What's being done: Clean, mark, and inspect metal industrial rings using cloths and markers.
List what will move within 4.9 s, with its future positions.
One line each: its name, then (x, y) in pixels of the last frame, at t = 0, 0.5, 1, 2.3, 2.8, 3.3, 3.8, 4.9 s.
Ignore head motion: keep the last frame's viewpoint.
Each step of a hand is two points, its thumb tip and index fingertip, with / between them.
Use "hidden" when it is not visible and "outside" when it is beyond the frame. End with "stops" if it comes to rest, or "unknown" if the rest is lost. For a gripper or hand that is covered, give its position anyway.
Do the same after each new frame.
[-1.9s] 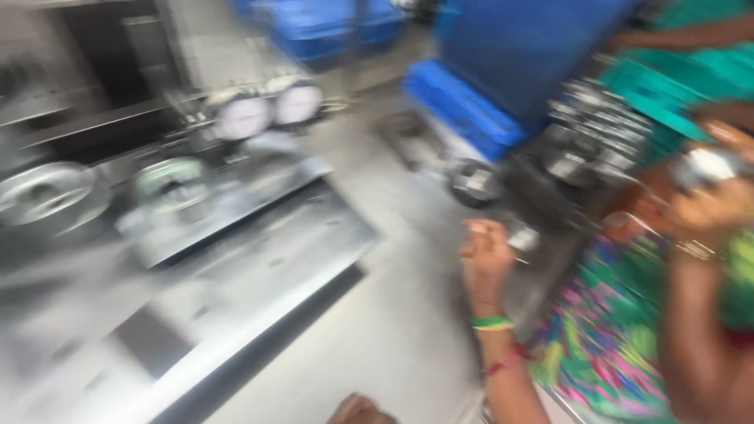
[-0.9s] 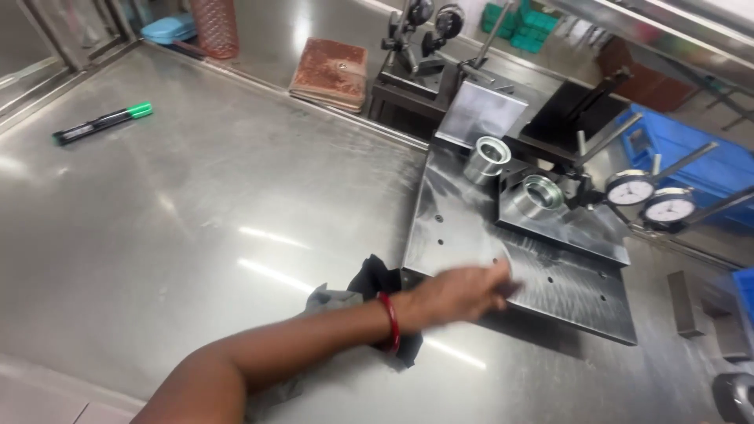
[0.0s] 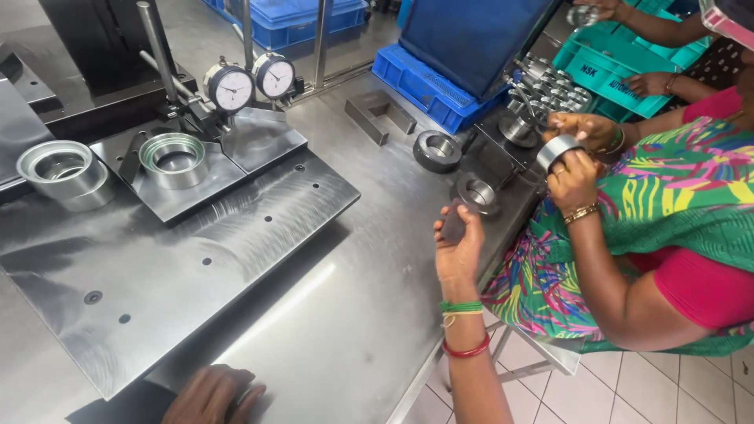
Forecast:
maroon abrasive pad: (454, 224) (435, 239) (378, 260) (330, 322) (295, 369) (283, 359) (293, 325) (291, 336)
silver metal ring: (558, 152) (452, 224) (416, 241) (221, 377) (196, 405) (204, 394) hidden hidden
left hand: (258, 385)/(244, 375) (250, 389)/(236, 382) (234, 397)/(226, 389) (197, 345)/(188, 297) (140, 358)/(228, 340) (189, 395)/(228, 285) (272, 393)/(260, 276) (246, 391)/(255, 280)
right hand: (463, 209)/(458, 205) (440, 226)/(440, 222) (373, 266)/(380, 259) (331, 310)/(327, 297) (291, 367)/(294, 346) (285, 335)/(286, 318) (279, 347)/(276, 322) (282, 350)/(277, 336)

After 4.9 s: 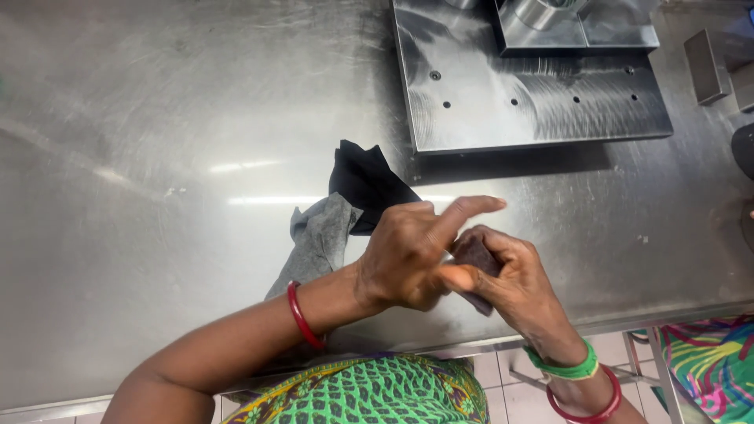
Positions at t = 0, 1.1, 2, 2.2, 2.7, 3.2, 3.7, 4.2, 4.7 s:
maroon abrasive pad: (476, 269) (476, 273) (463, 270) (453, 246) (464, 242) (484, 225) stops
silver metal ring: hidden (440, 270) (425, 259) (423, 257) (416, 253) (411, 231) (419, 228) (411, 224) (406, 240)
left hand: (464, 290)/(494, 202) (440, 247)/(475, 191) (422, 229)/(454, 179) (436, 249)/(460, 182) (387, 203)/(442, 184) (431, 224)/(413, 180) (411, 236)/(402, 190) (425, 273)/(411, 226) (408, 270)/(391, 243)
right hand: (457, 273)/(454, 258) (450, 267)/(442, 257) (438, 261)/(430, 251) (433, 250)/(434, 249) (474, 207)/(455, 236) (429, 247)/(435, 190) (432, 225)/(417, 171) (439, 231)/(411, 164) (389, 173)/(355, 181)

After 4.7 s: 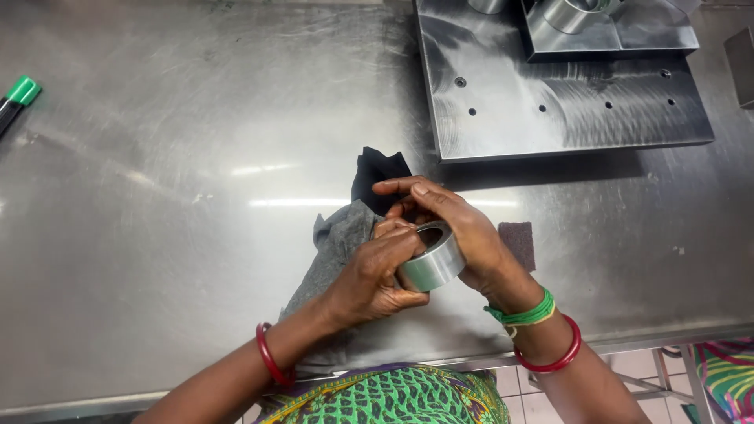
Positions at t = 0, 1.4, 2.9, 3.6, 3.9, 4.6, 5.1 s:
silver metal ring: (430, 257) (391, 259) (387, 265) (383, 259) (383, 257) (418, 255) (427, 255)
left hand: (429, 287)/(414, 258) (412, 288)/(377, 266) (410, 297)/(396, 265) (402, 291)/(379, 268) (396, 258)/(373, 267) (418, 269)/(419, 261) (412, 297)/(417, 268)
right hand: (420, 187)/(383, 193) (426, 251)/(410, 244) (420, 262)/(404, 253) (432, 257)/(408, 245) (395, 290)/(390, 244) (420, 249)/(406, 221) (414, 251)/(407, 241)

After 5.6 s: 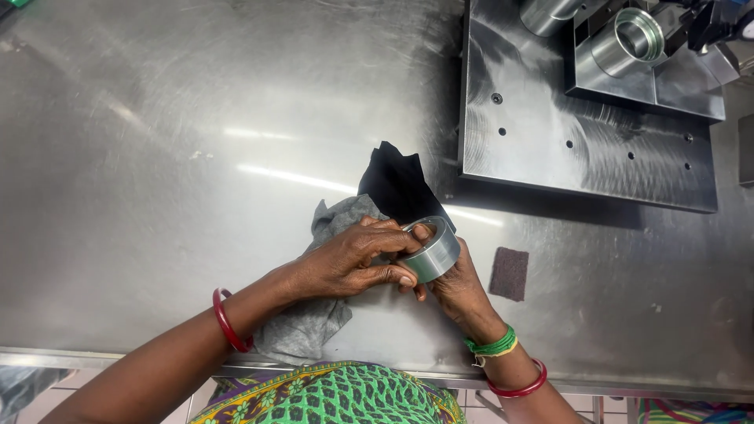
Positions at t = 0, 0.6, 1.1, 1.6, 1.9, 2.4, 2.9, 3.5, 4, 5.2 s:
silver metal ring: (429, 249) (428, 246) (418, 248) (429, 246) (431, 245) (432, 243) (421, 237) (274, 150) (279, 152) (349, 194)
grey cloth: (320, 289) (320, 289) (320, 289) (320, 289) (320, 289) (320, 289) (320, 289) (320, 289) (409, 206) (276, 255)
left hand: (407, 288)/(416, 269) (408, 283)/(415, 265) (421, 254)/(394, 260) (417, 258)/(423, 258) (417, 265)/(426, 259) (417, 268)/(428, 256) (406, 249)/(418, 245) (272, 188)/(288, 158) (280, 183)/(290, 147) (338, 217)/(349, 210)
right hand: (423, 236)/(404, 242) (418, 241)/(404, 237) (409, 238)/(415, 220) (417, 234)/(419, 219) (420, 233)/(419, 219) (421, 232)/(416, 220) (410, 227)/(405, 215) (425, 197)/(423, 172) (417, 194)/(424, 176) (340, 206)/(325, 208)

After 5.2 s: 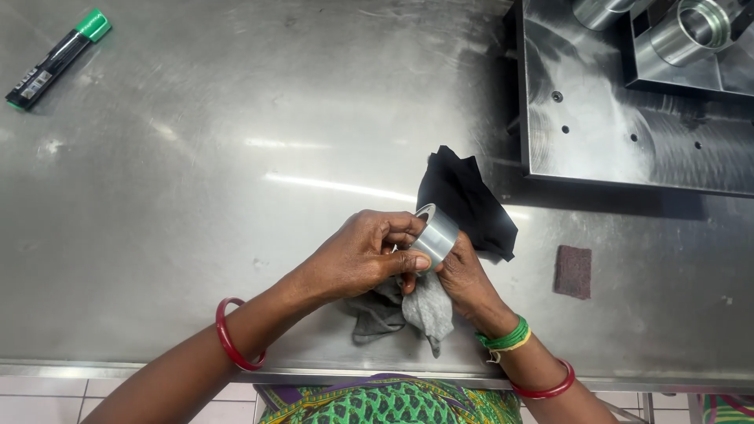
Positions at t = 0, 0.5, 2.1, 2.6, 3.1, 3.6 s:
silver metal ring: (434, 237) (443, 237) outside outside outside hidden
grey cloth: (406, 312) (408, 306) (413, 266) (434, 247) stops
left hand: (430, 262)/(434, 253) (440, 265)/(445, 255) (366, 314)/(364, 309) (399, 334)/(399, 318) (539, 348)/(543, 329) outside
right hand: (428, 250)/(402, 248) (443, 257)/(415, 251) (747, 332)/(727, 312) (718, 340)/(711, 323) (730, 322)/(711, 311) (697, 339)/(696, 329)

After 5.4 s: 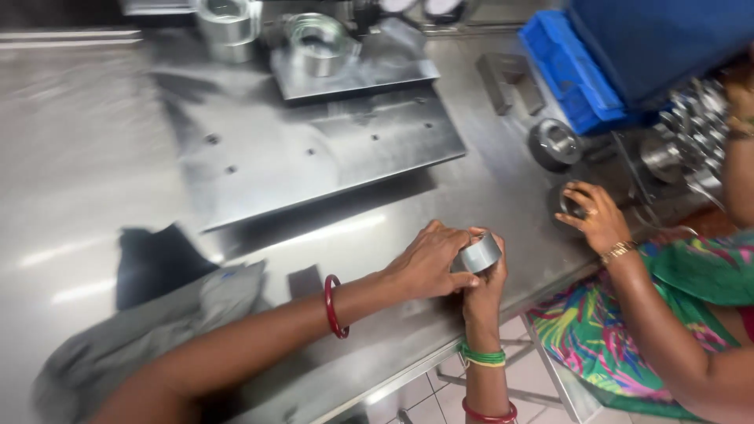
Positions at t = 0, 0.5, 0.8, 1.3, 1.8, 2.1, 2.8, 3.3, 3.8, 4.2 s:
silver metal ring: (478, 252) (66, 306) outside outside outside outside outside outside outside outside
black marker pen: hidden hidden hidden outside (127, 369) (120, 387) (226, 335) (410, 224) (308, 270) (228, 399)
green marker cap: hidden outside outside outside outside outside (207, 387) (178, 371) (163, 387) (163, 387)
left hand: (475, 289)/(473, 255) (158, 292)/(157, 280) (14, 242)/(1, 223) outside (233, 384)/(216, 343) (226, 382)/outside (275, 365)/(259, 371) (212, 345)/(174, 286) (55, 335)/(47, 326) outside/(43, 404)

